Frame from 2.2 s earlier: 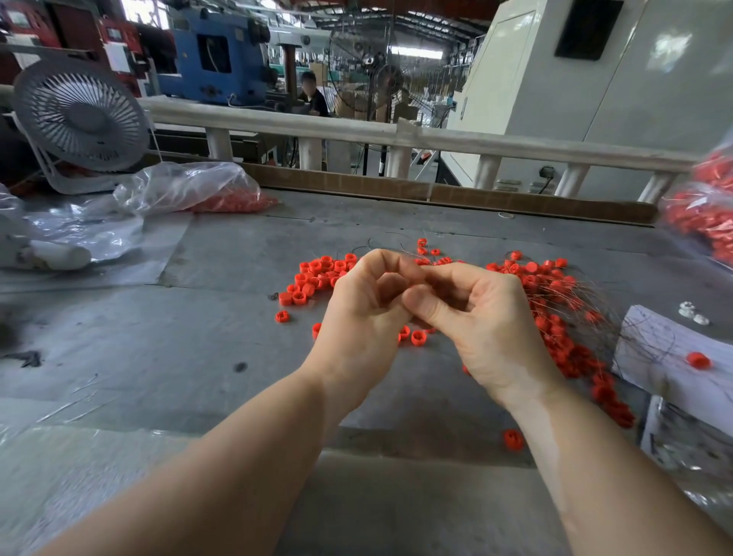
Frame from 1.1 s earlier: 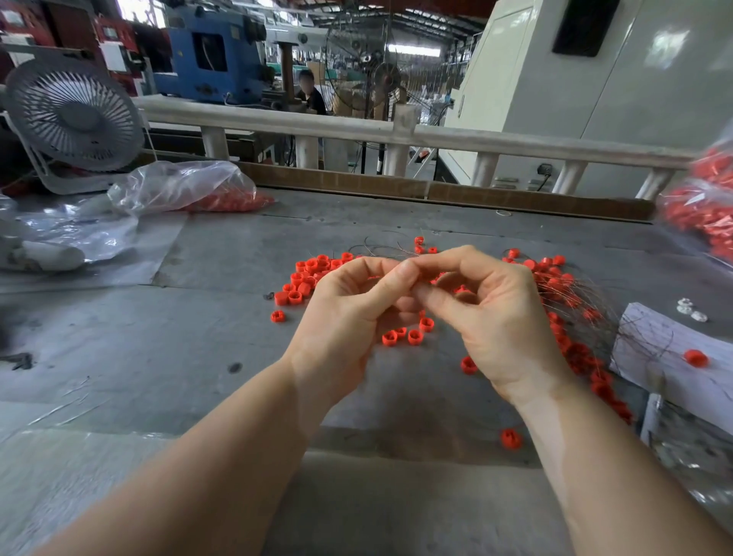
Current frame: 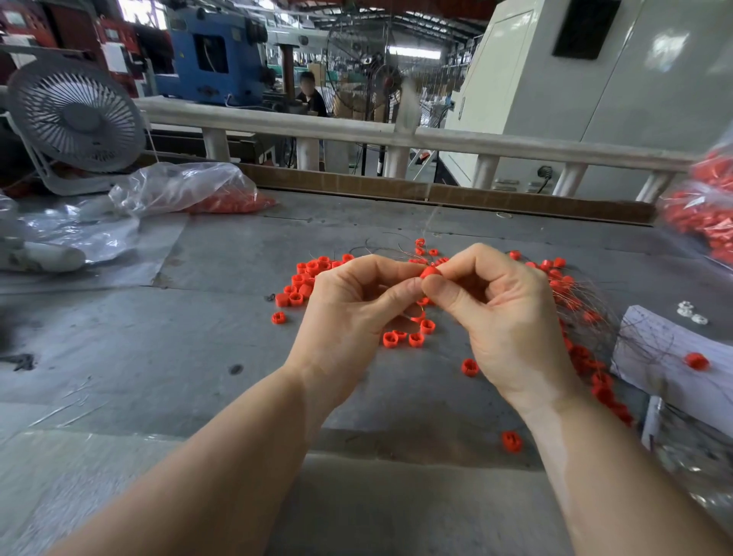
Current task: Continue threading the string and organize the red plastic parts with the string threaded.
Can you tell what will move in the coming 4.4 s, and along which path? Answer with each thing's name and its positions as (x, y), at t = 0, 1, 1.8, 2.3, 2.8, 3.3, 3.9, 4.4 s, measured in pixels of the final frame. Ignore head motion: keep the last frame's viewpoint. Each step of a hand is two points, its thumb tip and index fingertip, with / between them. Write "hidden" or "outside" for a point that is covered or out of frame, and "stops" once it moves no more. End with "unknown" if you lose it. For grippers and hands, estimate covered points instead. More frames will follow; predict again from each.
red plastic cap: (429, 274) (413, 277) hidden hidden hidden hidden hidden hidden
left hand: (427, 285)/(430, 278) (411, 284)/(421, 265) (407, 279)/(423, 270) (421, 284)/(423, 273) (420, 279)/(428, 272) (430, 290)/(437, 283) (415, 301)/(411, 291) (416, 281)/(406, 278)
right hand: (417, 277)/(429, 285) (432, 276)/(425, 260) (427, 279)/(422, 265) (404, 291)/(388, 284) (425, 265)/(395, 283) (419, 274)/(399, 277) (401, 299)/(389, 289) (418, 277)/(411, 274)

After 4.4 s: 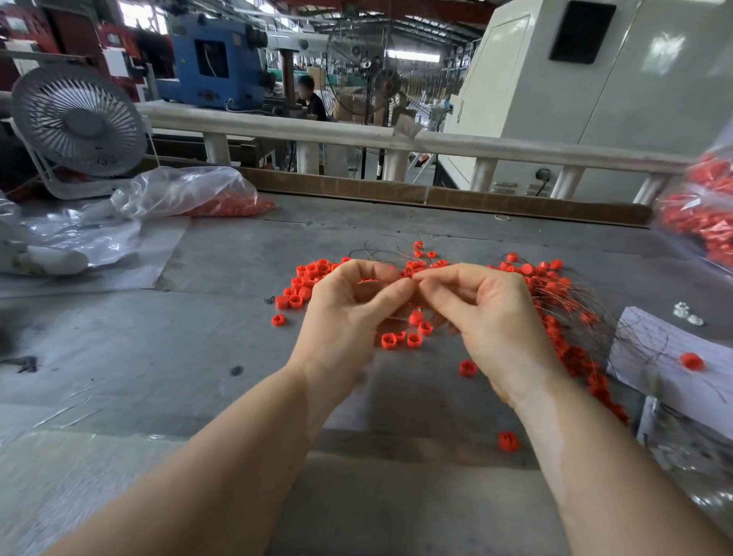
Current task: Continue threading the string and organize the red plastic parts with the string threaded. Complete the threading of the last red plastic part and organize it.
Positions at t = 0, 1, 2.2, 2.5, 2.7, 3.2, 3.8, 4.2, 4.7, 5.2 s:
left hand: (412, 284)/(403, 281) (378, 264)/(392, 293) (356, 292)/(362, 284) (370, 304)/(374, 295) (369, 309)/(377, 300) (375, 306)/(374, 299) (379, 306)/(375, 300) (381, 305)/(376, 300) stops
right hand: (414, 280)/(408, 277) (470, 271)/(465, 276) (485, 299)/(462, 277) (447, 314)/(413, 288) (447, 318)/(409, 296) (447, 311)/(419, 296) (416, 273)/(399, 257) (383, 259)/(380, 251) (375, 252)/(385, 270) (407, 269)/(398, 259)

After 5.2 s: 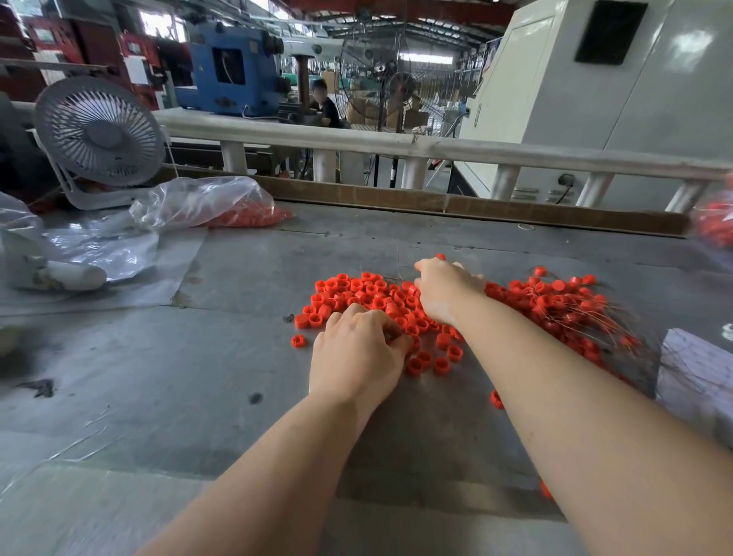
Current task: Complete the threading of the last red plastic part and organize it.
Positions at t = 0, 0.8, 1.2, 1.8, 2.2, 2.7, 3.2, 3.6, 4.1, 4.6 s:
thin wire string: hidden hidden hidden hidden hidden (428, 338) (433, 345) (437, 351) (437, 341) (437, 343)
left hand: (410, 326)/(400, 321) (410, 326)/(400, 321) (409, 326)/(399, 319) (404, 328)/(398, 322) (401, 323)/(395, 316) (415, 329)/(416, 335) (466, 459)/(469, 426) (429, 338)/(420, 336) (405, 302)/(398, 307) (410, 320)/(412, 314)
right hand: (430, 284)/(420, 273) (439, 289)/(433, 285) (446, 252)/(427, 251) (442, 316)/(428, 299) (452, 319)/(435, 294) (461, 322)/(444, 306) (465, 323)/(446, 315) (466, 326)/(438, 321) (461, 317)/(428, 302) (476, 308)/(437, 286)

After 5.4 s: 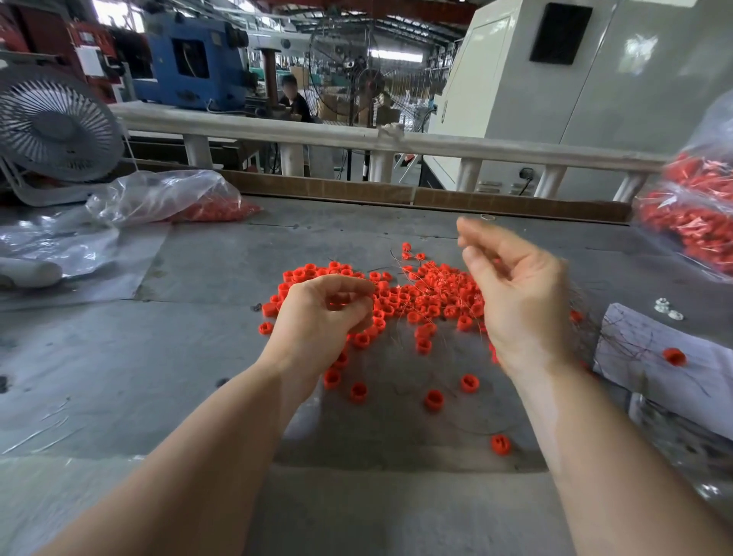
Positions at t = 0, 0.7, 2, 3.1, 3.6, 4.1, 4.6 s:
red plastic cap: hidden (388, 282) (397, 295) (389, 282) stops
left hand: (367, 303)/(377, 289) (389, 294)/(399, 283) (403, 305)/(410, 293) (384, 295)/(398, 277) (383, 296)/(400, 270) stops
right hand: (460, 250)/(459, 214) (440, 274)/(419, 265) (411, 292)/(399, 285) (422, 278)/(407, 278) (417, 280)/(407, 283) stops

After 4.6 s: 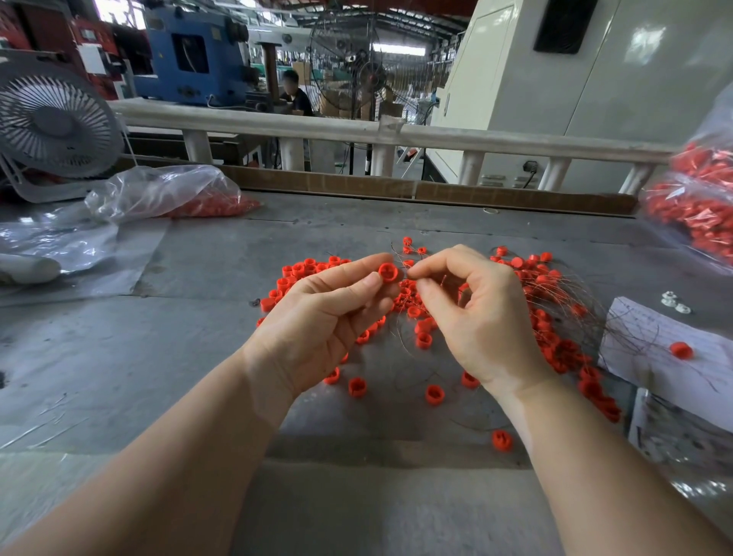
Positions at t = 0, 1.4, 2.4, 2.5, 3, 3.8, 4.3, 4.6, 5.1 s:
red plastic cap: (388, 272) (386, 273) (374, 277) (378, 279) (388, 284) stops
left hand: (378, 285)/(399, 261) (380, 288)/(396, 265) (372, 289)/(378, 271) (375, 291)/(381, 274) (383, 296)/(395, 280) (383, 297)/(395, 279) (388, 296)/(399, 277) stops
right hand: (417, 276)/(404, 278) (384, 304)/(392, 293) (431, 302)/(411, 300) (422, 305)/(399, 300) (432, 296)/(417, 294) (418, 286)/(416, 283) (413, 279)/(421, 270) (406, 274)/(400, 268) (408, 277)/(406, 269)

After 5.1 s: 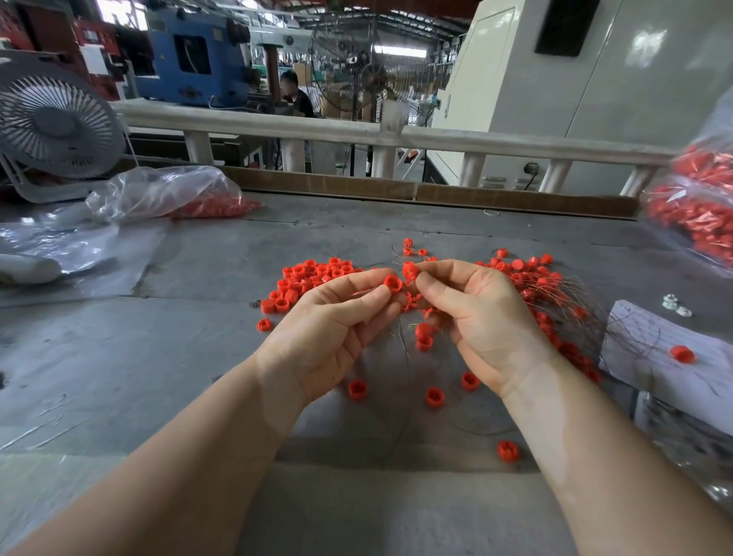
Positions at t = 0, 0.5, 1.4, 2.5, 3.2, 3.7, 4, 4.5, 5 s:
small red plastic insert: (411, 272) (402, 276) (396, 279) (398, 279) (398, 280) (398, 278) (421, 259) hidden hidden
right hand: (409, 279)/(407, 272) (400, 282)/(401, 280) (405, 280)/(396, 279) (405, 283)/(401, 284) (405, 284)/(405, 285) (404, 282)/(404, 282) (417, 262)/(422, 268) (407, 279)/(410, 286) (416, 274)/(420, 280)

